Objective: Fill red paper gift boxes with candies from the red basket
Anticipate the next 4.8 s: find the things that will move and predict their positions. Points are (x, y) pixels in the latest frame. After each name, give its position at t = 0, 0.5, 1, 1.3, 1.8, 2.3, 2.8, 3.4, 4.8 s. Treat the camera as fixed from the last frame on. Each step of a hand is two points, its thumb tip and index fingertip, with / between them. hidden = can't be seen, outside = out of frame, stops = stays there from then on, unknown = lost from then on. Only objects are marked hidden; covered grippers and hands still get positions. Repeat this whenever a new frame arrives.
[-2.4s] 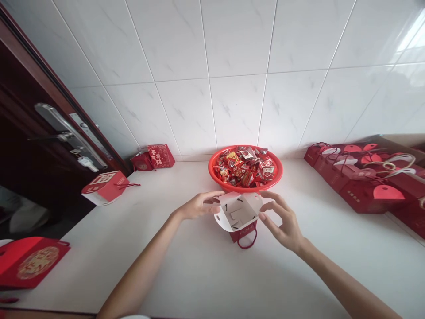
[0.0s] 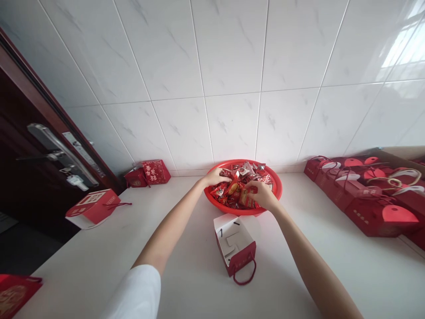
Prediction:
large red snack packet with yellow lettering: hidden (253, 177) (256, 181) (263, 177) (267, 175) stops
left hand: (231, 181)/(233, 178) (246, 179)/(248, 175) (254, 179)/(247, 187) (243, 175)/(244, 175) (221, 179)/(227, 176) (242, 174)/(243, 169) (227, 179)/(229, 180) (236, 185)/(237, 186) (234, 200)/(235, 199)
right hand: (250, 195)/(243, 190) (251, 176)/(248, 173) (248, 182)/(254, 179) (257, 175)/(259, 175) (265, 174)/(265, 174) stops

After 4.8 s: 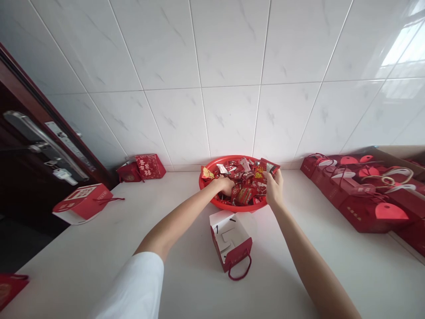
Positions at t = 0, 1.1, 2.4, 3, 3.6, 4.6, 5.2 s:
large red snack packet with yellow lettering: (266, 170) (262, 170) (259, 172) (259, 172) (259, 171) (261, 176) (260, 177)
dark red candy packet with white label: hidden hidden hidden hidden (236, 170) (251, 173) (251, 175)
left hand: (230, 197)/(231, 195) (229, 178)/(234, 168) (226, 176)/(230, 169) (234, 182)/(237, 179) (237, 177)/(240, 173) (249, 177)/(248, 165) (238, 178)/(239, 174)
right hand: (264, 172)/(266, 170) (261, 171)/(261, 169) (257, 171)/(259, 171) (257, 170)/(261, 169) (258, 170)/(260, 169) (250, 178)/(250, 169) (247, 180)/(250, 170)

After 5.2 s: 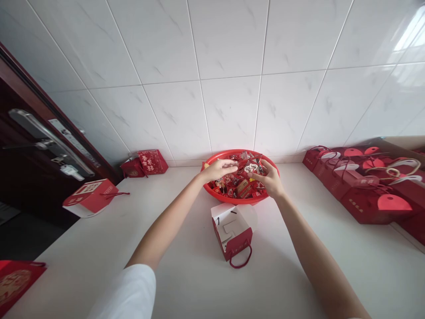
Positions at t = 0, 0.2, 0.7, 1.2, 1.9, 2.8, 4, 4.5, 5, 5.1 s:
large red snack packet with yellow lettering: (260, 170) (260, 170) (260, 170) (261, 170) (261, 171) (254, 185) (255, 175) (261, 170) stops
dark red candy packet with white label: (251, 168) (251, 168) (252, 168) (253, 168) (252, 168) (242, 191) (246, 238) stops
small orange-red candy packet: hidden hidden hidden (218, 174) (224, 178) (232, 215) hidden hidden hidden hidden
left hand: (239, 172)/(240, 168) (228, 188)/(231, 186) (227, 185)/(237, 182) (217, 173)/(226, 172) (225, 171)/(227, 170) (232, 210)/(235, 205) (224, 210)/(228, 208) (229, 196)/(236, 186) (230, 178)/(234, 178) (231, 177)/(234, 176)
right hand: (247, 173)/(251, 163) (248, 172)/(251, 164) (248, 171)/(252, 164) (248, 171)/(253, 163) (248, 171)/(252, 164) (243, 198)/(238, 176) (256, 184)/(253, 167) (261, 174)/(257, 162) stops

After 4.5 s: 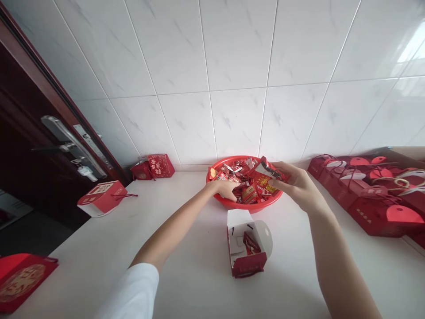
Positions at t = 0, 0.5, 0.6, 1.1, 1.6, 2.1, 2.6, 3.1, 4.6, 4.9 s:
left hand: (234, 201)/(241, 191) (236, 184)/(239, 184) (236, 182)/(239, 182) (228, 194)/(232, 194) (228, 182)/(230, 180) (233, 204)/(228, 199) (242, 196)/(232, 197) unknown
right hand: (267, 180)/(262, 168) (266, 179)/(262, 168) (267, 179)/(263, 167) (265, 179)/(262, 168) (263, 180)/(261, 167) (263, 179)/(262, 168) (265, 178)/(263, 167) (267, 178)/(264, 167) (266, 185)/(264, 169) (267, 184)/(270, 175)

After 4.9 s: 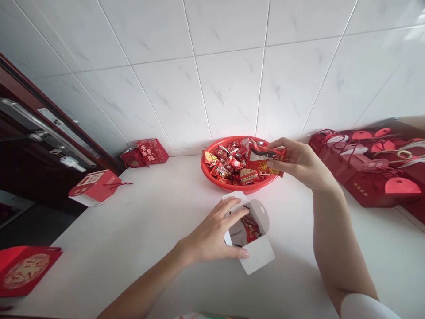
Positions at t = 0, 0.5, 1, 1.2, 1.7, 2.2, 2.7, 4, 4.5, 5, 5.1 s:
red paper gift box with cord handles: (246, 229) (247, 234) (245, 218) (249, 218) stops
large red snack packet with yellow lettering: (265, 159) (271, 158) (266, 161) (265, 164) (272, 159) (270, 158) (271, 157) (270, 159) (275, 157) (283, 155) (280, 157)
red and white patterned candy packet: hidden hidden hidden hidden hidden hidden hidden (236, 161) (238, 154) (246, 192) (244, 201)
left hand: (249, 259)/(250, 213) (244, 256)/(238, 219) (246, 236)/(240, 204) (248, 235)/(244, 203) (223, 177)/(229, 176) (225, 182)/(226, 185) (229, 182)/(230, 182) (240, 160)/(236, 163) (247, 160)/(240, 149) (248, 191)/(253, 181) (246, 202)/(252, 198)
right hand: (263, 164)/(267, 154) (270, 160)/(270, 150) (265, 164)/(267, 156) (265, 162)/(264, 157) (271, 155)/(274, 154) (270, 155)/(271, 152) (270, 155)/(273, 153) (271, 153)/(270, 155) (276, 150)/(275, 150) (284, 147)/(284, 146) (282, 148)/(281, 149)

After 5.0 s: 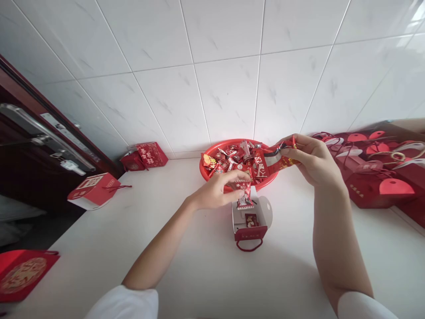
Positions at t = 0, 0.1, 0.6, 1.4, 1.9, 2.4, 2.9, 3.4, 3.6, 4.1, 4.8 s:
red paper gift box with cord handles: (250, 219) (250, 219) (247, 222) (247, 224) (247, 227) (245, 226) (240, 225) (243, 226) (242, 226) (243, 224) (239, 228)
large red snack packet with yellow lettering: (278, 157) (275, 159) (253, 188) (246, 221) (245, 222) (246, 224) (239, 224) hidden hidden hidden hidden
red and white patterned candy packet: (244, 194) (242, 203) (235, 216) hidden hidden hidden hidden hidden hidden hidden hidden
left hand: (245, 192)/(250, 183) (244, 204)/(250, 199) (232, 204)/(240, 200) (231, 210)/(243, 207) (227, 213)/(245, 212) (229, 212)/(244, 207) (236, 207)/(241, 198) (238, 228)/(245, 201) (241, 231)/(245, 209) (251, 221)/(245, 196) (240, 215)/(242, 202)
right hand: (280, 150)/(279, 148) (277, 151)/(277, 151) (251, 186)/(247, 181) (259, 208)/(253, 219) (252, 215)/(250, 226) (251, 217)/(244, 234) (258, 224)/(250, 206) (256, 219)/(255, 205) (255, 217)/(257, 197) (252, 221)/(245, 212) (258, 222)/(258, 213)

